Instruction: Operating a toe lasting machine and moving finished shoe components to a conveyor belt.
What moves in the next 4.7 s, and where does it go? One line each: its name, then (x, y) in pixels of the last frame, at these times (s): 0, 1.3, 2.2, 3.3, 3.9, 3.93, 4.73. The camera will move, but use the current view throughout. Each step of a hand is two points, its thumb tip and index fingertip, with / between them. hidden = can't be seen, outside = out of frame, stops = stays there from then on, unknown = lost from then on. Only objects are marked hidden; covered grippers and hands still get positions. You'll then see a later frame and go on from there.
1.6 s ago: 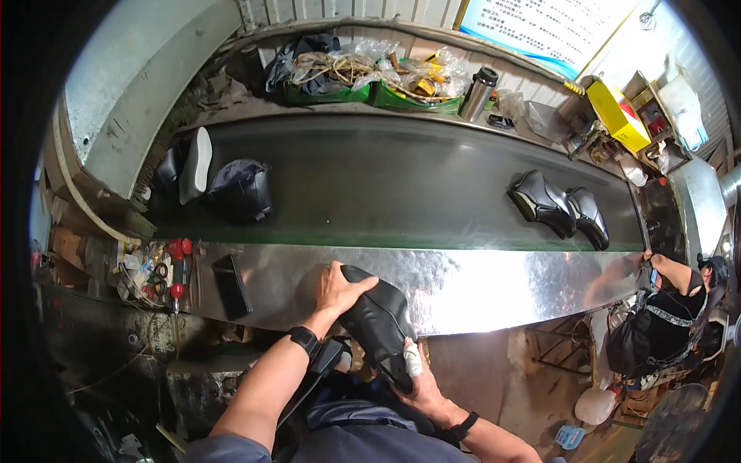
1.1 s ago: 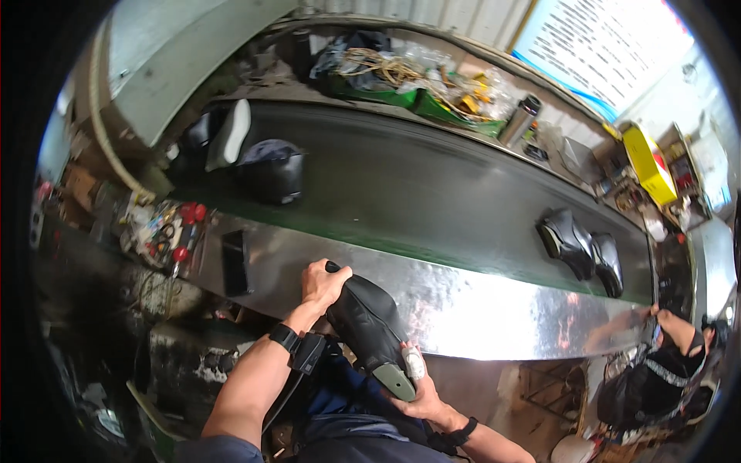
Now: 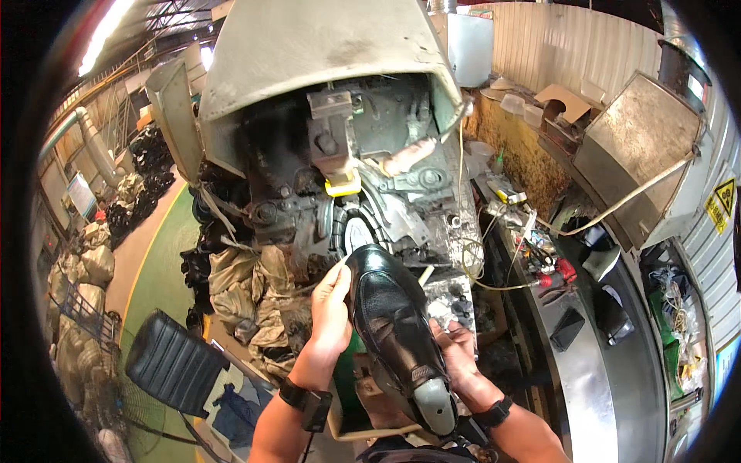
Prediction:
black leather shoe on a green last: (395, 330) (373, 282) (378, 314) (368, 277) stops
left hand: (345, 265)/(362, 257) (343, 283)/(353, 288) (343, 295)/(358, 300) (343, 284)/(364, 283) stops
right hand: (433, 323)/(428, 328) (396, 279)/(393, 278) (402, 292)/(396, 295) (400, 281)/(396, 278) (398, 282)/(394, 279) (398, 282)/(394, 279) (395, 274)/(390, 276)

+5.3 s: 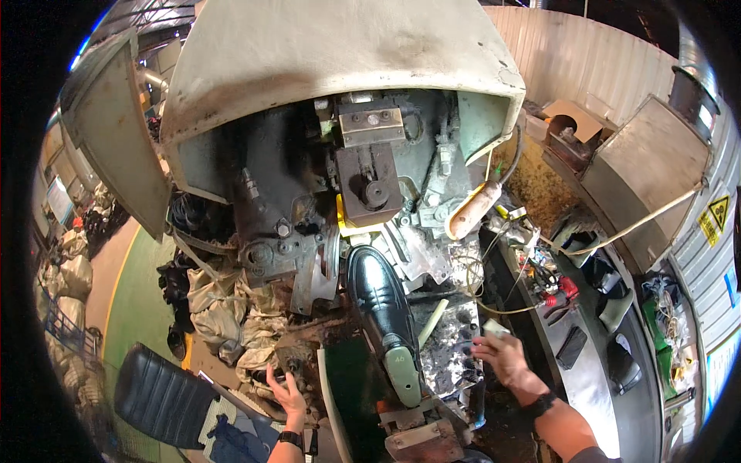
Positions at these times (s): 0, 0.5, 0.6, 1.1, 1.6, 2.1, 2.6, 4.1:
black leather shoe upper: (623, 363) (623, 363) (623, 363) (623, 363) (623, 363) (679, 382) (617, 447) (623, 422)
pale green shoe last: (616, 310) (616, 310) (616, 310) (616, 310) (616, 310) (616, 310) (649, 325) (644, 433)
left hand: (289, 372)/(273, 363) (283, 371)/(267, 360) (297, 363)/(285, 350) (409, 370)/(359, 333) (426, 358)/(413, 348) (585, 377)/(587, 370) (607, 350)/(607, 321) (609, 402)/(603, 400)
right hand: (490, 334)/(484, 334) (518, 351)/(513, 350) (510, 345)/(505, 344) (496, 364)/(495, 358) (596, 417)/(602, 417) (626, 401)/(623, 405) outside (571, 455)/(597, 459)

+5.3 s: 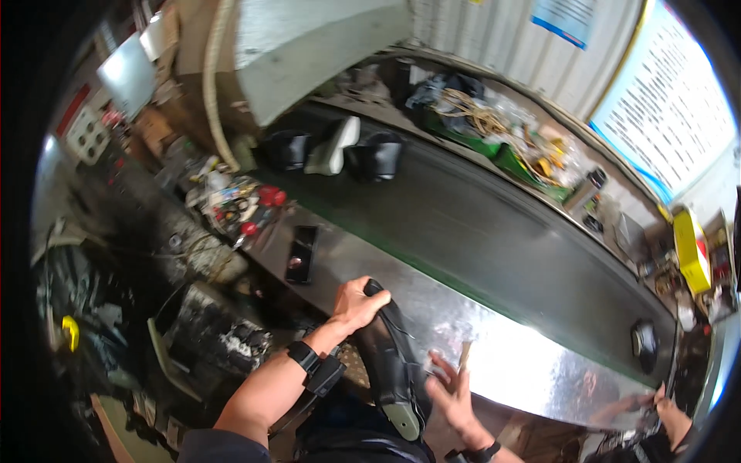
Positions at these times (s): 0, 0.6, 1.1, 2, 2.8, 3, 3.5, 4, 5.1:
black leather shoe on a green last: hidden (100, 360) (147, 397) hidden hidden hidden (245, 423) (245, 423) (148, 458)
black leather shoe upper: (389, 353) (172, 396) (121, 394) (116, 366) stops
pale green shoe last: (402, 418) (206, 462) (135, 445) (109, 398) (114, 397) (109, 398) stops
left hand: (387, 293)/(378, 295) (128, 342)/(128, 342) (160, 413)/(143, 393) (129, 379)/(133, 373) (136, 377)/(140, 370) (130, 377)/(136, 370) (177, 432)/(185, 431) (228, 440)/(233, 440) outside/(145, 456)
right hand: (423, 387)/(445, 353) (205, 376)/(212, 375) (141, 376)/(144, 372) (139, 351)/(141, 350) (142, 347)/(145, 347) (141, 348)/(144, 349) (191, 317)/(203, 307) (227, 321)/(244, 304) (160, 396)/(148, 367)

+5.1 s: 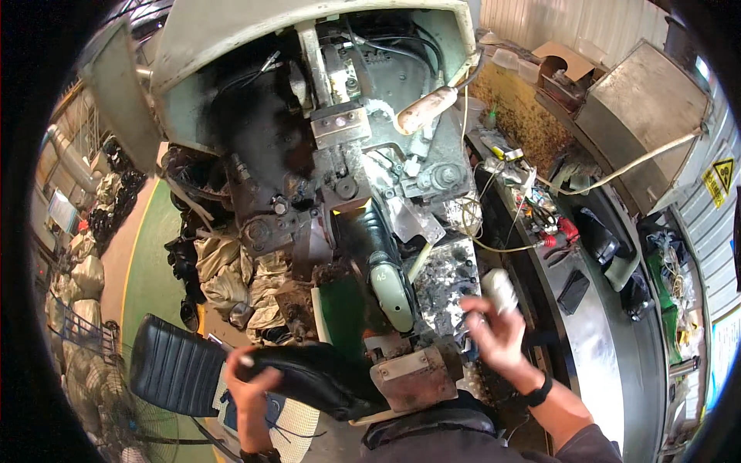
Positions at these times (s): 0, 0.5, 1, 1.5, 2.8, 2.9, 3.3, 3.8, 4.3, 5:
black leather shoe on a green last: (315, 377) (445, 362) (596, 398) outside stops
black leather shoe upper: (370, 249) (370, 249) (370, 249) hidden (363, 250) (363, 250) (360, 264) (543, 371) (642, 411) (655, 426)
pale green shoe last: (391, 294) (391, 294) hidden hidden (374, 294) (374, 295) (398, 306) (578, 439) hidden hidden
black leather shoe upper: (636, 297) (636, 297) (636, 297) (636, 297) (636, 297) (636, 297) (636, 297) (636, 297) (636, 297) (684, 333)
left hand: (273, 372)/(261, 349) (447, 360)/(423, 298) (574, 377)/(568, 363) (503, 386)/(505, 373) (332, 348)/(333, 342) (333, 343)/(334, 338) (335, 299)/(314, 277) (512, 327)/(500, 302) (549, 377)/(546, 369) (538, 353)/(544, 343)
right hand: (464, 330)/(474, 294) (508, 373)/(479, 364) (628, 417)/(628, 410) (635, 418)/(632, 416) (381, 307)/(417, 257) (380, 307)/(413, 262) (395, 329)/(417, 287) (514, 438)/(566, 393) (637, 424)/(637, 424) (635, 355)/(635, 360)

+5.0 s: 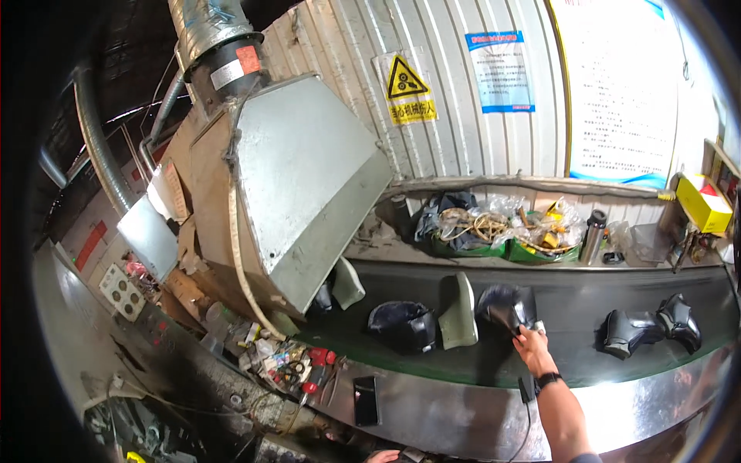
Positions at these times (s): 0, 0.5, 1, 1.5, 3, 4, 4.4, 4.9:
black leather shoe upper: (508, 308) (529, 422) (534, 437) (552, 416) (486, 442) outside outside outside
pale green shoe last: (459, 314) (463, 304) (483, 337) (493, 418) hidden hidden hidden outside
left hand: outside/(398, 452) (487, 333)/(457, 314) (480, 376)/(470, 338) outside (491, 405)/(473, 409) outside outside outside
right hand: (523, 329)/(533, 326) outside/(574, 456) outside/(568, 462) (605, 431)/(602, 428) outside/(530, 454) outside outside outside

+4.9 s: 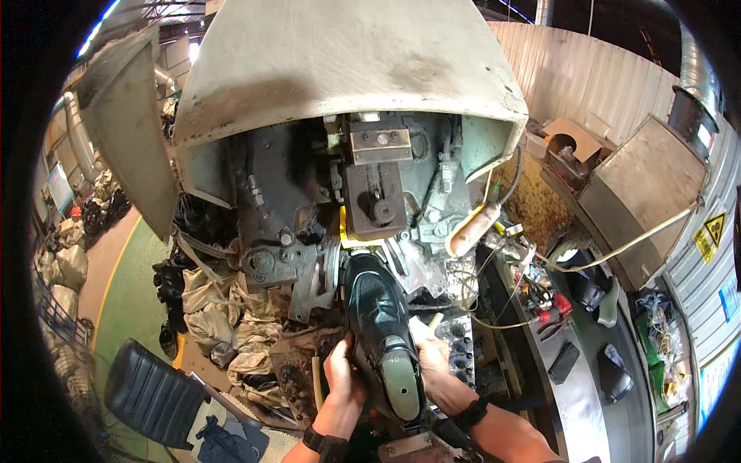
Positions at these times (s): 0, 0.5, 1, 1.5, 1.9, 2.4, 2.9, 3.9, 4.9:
pale green shoe last: (401, 384) (397, 390) (397, 391) (397, 392) (399, 390) (399, 390) (399, 390) (378, 370) (377, 372)
left hand: (347, 336)/(363, 332) (346, 337)/(360, 332) (348, 336)/(356, 336) (345, 333)/(352, 331) (283, 377)/(270, 365) (283, 403)/(291, 410) (280, 389)/(268, 386) (398, 375)/(361, 339) (396, 377)/(358, 341)
right hand: (408, 334)/(407, 331) (403, 331)/(401, 329) (401, 325)/(394, 323) (400, 323)/(392, 322) (484, 344)/(480, 344) (515, 357)/(509, 360) (491, 352)/(488, 350) (434, 367)/(436, 367) (434, 366)/(436, 365)

